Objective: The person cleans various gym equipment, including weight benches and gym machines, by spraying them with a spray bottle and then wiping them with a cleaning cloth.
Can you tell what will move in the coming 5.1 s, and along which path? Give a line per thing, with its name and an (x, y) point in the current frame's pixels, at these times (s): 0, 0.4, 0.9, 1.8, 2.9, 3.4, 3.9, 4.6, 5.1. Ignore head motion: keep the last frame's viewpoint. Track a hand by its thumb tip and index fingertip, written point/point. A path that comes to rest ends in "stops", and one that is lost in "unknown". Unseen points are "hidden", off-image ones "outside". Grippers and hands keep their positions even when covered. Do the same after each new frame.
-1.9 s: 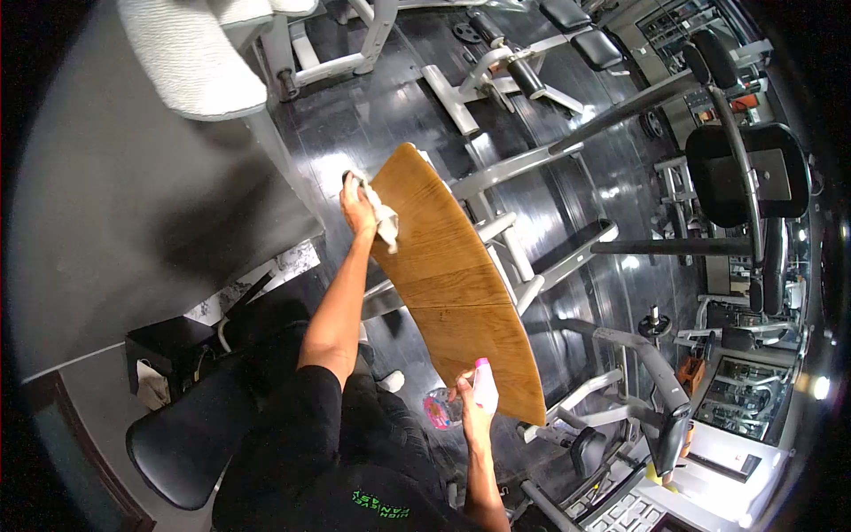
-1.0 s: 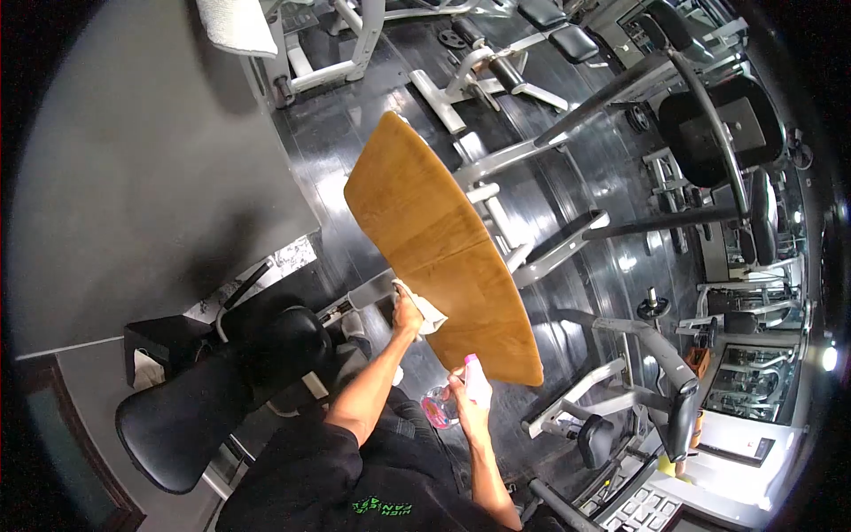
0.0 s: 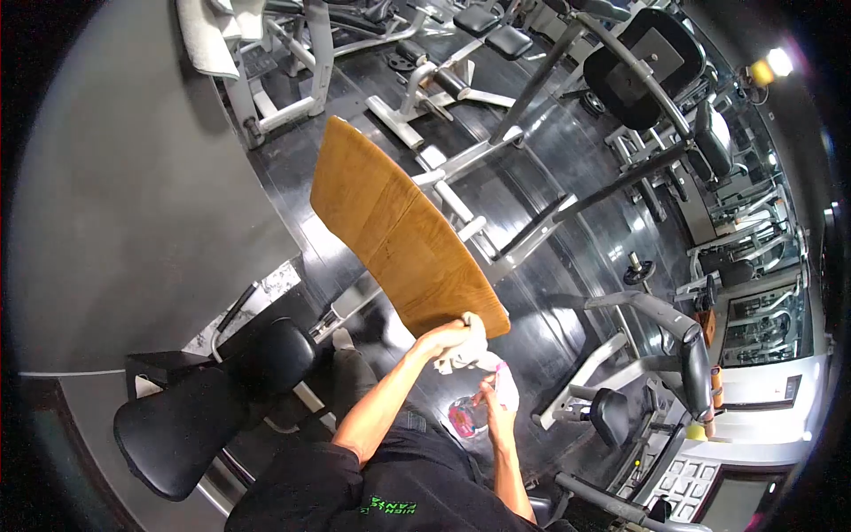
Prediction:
white cleaning cloth: (465, 346) (402, 230) (407, 231) (391, 200) (477, 277) (523, 224) (558, 243) (538, 242) (574, 211)
clear spray bottle with pink nozzle: (479, 408) (477, 400) (447, 348) (457, 343) (562, 284) (566, 259) (581, 265) (595, 313) (587, 315)
left hand: (476, 329)/(477, 341) (390, 212)/(386, 196) (405, 229)/(392, 207) (394, 200)/(380, 179) (462, 286)/(444, 276) (574, 274)/(557, 233) (584, 256)/(575, 245) (595, 299)/(590, 301) (577, 299)/(569, 306)
right hand: (485, 383)/(487, 379) (486, 374)/(490, 367) (450, 320)/(454, 315) (458, 321)/(462, 307) (554, 275)/(553, 274) (555, 260)/(550, 245) (596, 257)/(569, 236) (543, 227)/(532, 239) (580, 195)/(565, 200)

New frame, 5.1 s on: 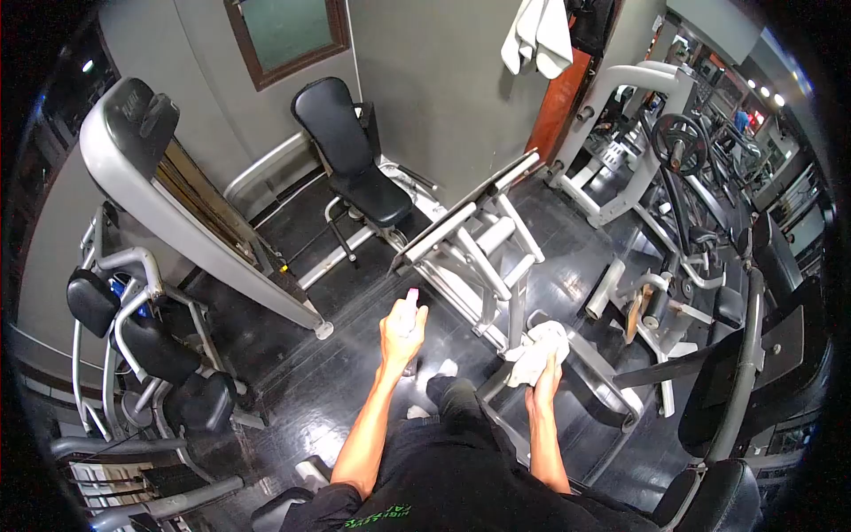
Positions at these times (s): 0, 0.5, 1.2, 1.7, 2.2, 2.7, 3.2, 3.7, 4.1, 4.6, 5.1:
white cleaning cloth: (536, 352) (527, 300) (460, 228) (464, 228) (451, 240) (468, 236) (480, 225) (459, 242) (453, 238) (532, 167) (517, 204)
clear spray bottle with pink nozzle: (408, 335) (430, 308) (422, 301) (422, 302) (428, 302) (430, 304) (450, 288) (465, 267) (468, 266) (471, 269) (481, 256)
left hand: (426, 309)/(418, 298) (448, 281)/(443, 270) (423, 278)/(422, 283) (421, 285)/(420, 287) (424, 284)/(422, 284) (430, 290)/(429, 291) (461, 278)/(458, 275) (477, 266)/(463, 261) (472, 262)/(461, 257) (478, 267)/(463, 248) (486, 254)/(469, 228)
right hand: (556, 349)/(545, 340) (543, 297)/(534, 291) (464, 239)/(465, 225) (461, 233)/(472, 220) (450, 240)/(454, 229) (474, 229)/(474, 228) (484, 221)/(490, 222) (462, 233)/(469, 226) (452, 234)/(459, 221) (532, 161)/(544, 162) (519, 201)/(521, 201)

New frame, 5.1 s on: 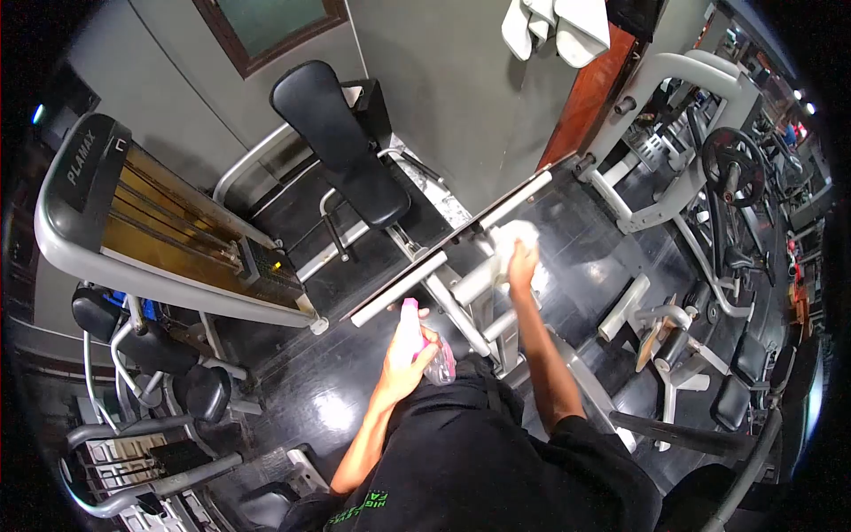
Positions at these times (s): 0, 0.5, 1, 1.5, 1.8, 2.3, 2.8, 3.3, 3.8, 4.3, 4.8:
white cleaning cloth: (513, 241) (457, 270) (441, 284) (432, 289) (462, 330) (482, 359) (489, 296) (482, 253) (498, 240) (517, 276) (427, 290)
clear spray bottle with pink nozzle: (427, 348) (421, 353) (405, 357) (401, 360) (386, 367) (374, 393) (392, 376) (430, 351) (445, 344) (450, 334) (421, 342)
left hand: (434, 346)/(419, 307) (432, 350)/(419, 316) (412, 352)/(398, 319) (407, 354)/(399, 326) (394, 364)/(379, 328) (388, 396)/(384, 366) (411, 381)/(407, 354) (446, 354)/(439, 327) (462, 342)/(449, 318) (467, 330)/(453, 305) (432, 334)/(415, 312)
right hand: (516, 239)/(521, 234) (453, 271)/(464, 257) (449, 302)/(444, 288) (443, 310)/(431, 295) (471, 350)/(467, 334) (480, 362)/(490, 349) (494, 303)/(501, 288) (489, 273)/(476, 263) (513, 255)/(504, 233) (526, 289)/(518, 272) (443, 306)/(429, 296)

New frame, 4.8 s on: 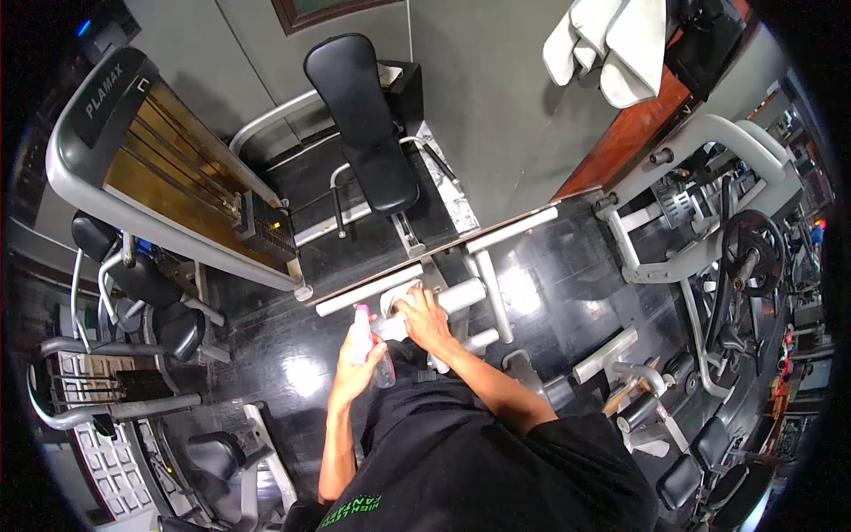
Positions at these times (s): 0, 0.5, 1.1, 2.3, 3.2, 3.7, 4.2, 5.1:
white cleaning cloth: (399, 297) (486, 335) (481, 325) (508, 342) (526, 250) (462, 225) (551, 199) (294, 303)
clear spray bottle with pink nozzle: (372, 350) (385, 357) (401, 365) (407, 354) (402, 345) (394, 344) (394, 336) (333, 379)
left hand: (385, 345)/(374, 319) (397, 354)/(388, 328) (415, 362)/(407, 334) (419, 350)/(412, 325) (414, 342)/(407, 313) (405, 340)/(395, 311) (407, 335)/(399, 308) (325, 364)/(314, 350)
right hand: (411, 316)/(400, 303) (493, 349)/(490, 339) (486, 342)/(485, 328) (508, 338)/(514, 325) (532, 249)/(538, 242) (471, 254)/(458, 233) (565, 208)/(556, 187) (313, 322)/(292, 317)

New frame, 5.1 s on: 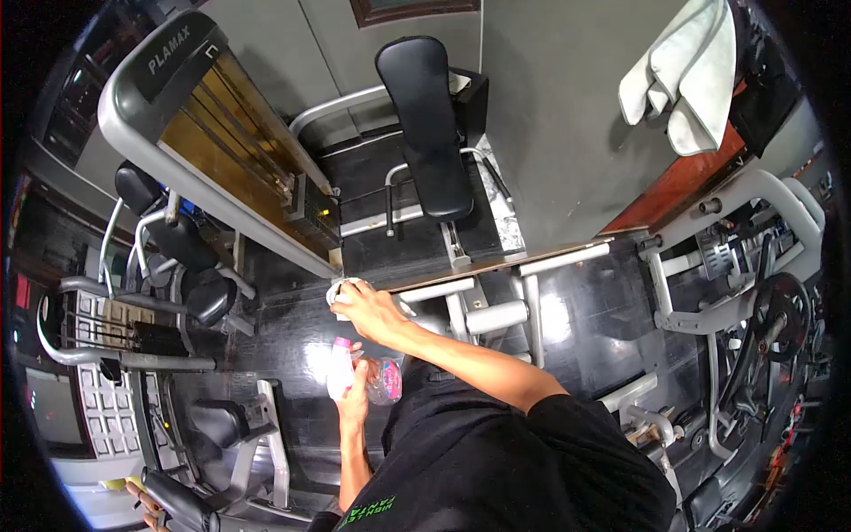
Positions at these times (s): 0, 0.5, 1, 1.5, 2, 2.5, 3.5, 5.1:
white cleaning cloth: (340, 294) (475, 316) (485, 291) (486, 291) (488, 291) (491, 291) (489, 344) (452, 346)
clear spray bottle with pink nozzle: (368, 376) (404, 372) (412, 359) (401, 362) (414, 365) (410, 377) (349, 367) (329, 362)
left hand: (363, 360)/(355, 344) (412, 360)/(407, 341) (422, 351)/(418, 332) (410, 354)/(403, 338) (423, 357)/(418, 337) (419, 367)/(415, 345) (362, 369)/(370, 350) (343, 370)/(351, 353)
right hand: (356, 316)/(336, 307) (478, 316)/(482, 299) (490, 275)/(488, 272) (488, 271)/(484, 271) (504, 280)/(499, 275) (502, 314)/(492, 297) (482, 361)/(492, 346) (465, 360)/(465, 351)

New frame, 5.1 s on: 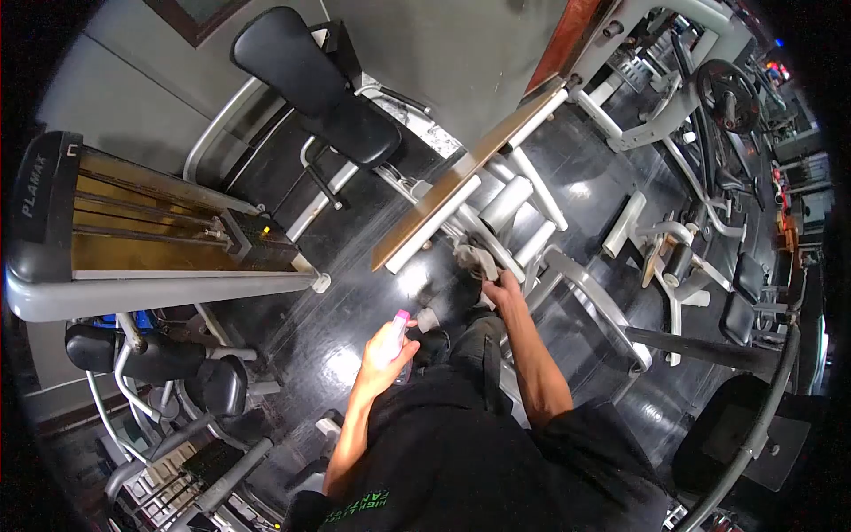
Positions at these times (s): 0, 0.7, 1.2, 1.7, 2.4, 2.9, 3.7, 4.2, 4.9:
white cleaning cloth: (475, 259) (433, 241) (471, 234) (566, 270) (584, 208) (522, 160) (554, 195) (555, 215) (553, 227)
clear spray bottle with pink nozzle: (398, 348) (407, 358) (423, 357) (473, 343) (524, 295) (516, 301) (506, 300) (468, 307) (468, 306)
left hand: (417, 345)/(412, 324) (422, 354)/(417, 333) (438, 352)/(435, 330) (489, 345)/(491, 323) (536, 293)/(530, 275) (525, 293)/(514, 277) (521, 298)/(514, 278) (482, 308)/(484, 291) (482, 302)/(486, 289)
right hand: (495, 264)/(488, 257) (439, 235)/(433, 230) (487, 246)/(481, 230) (565, 271)/(573, 264) (588, 204)/(594, 195) (534, 179)/(519, 167) (564, 217)/(549, 199) (555, 245)/(547, 218) (546, 257)/(544, 232)

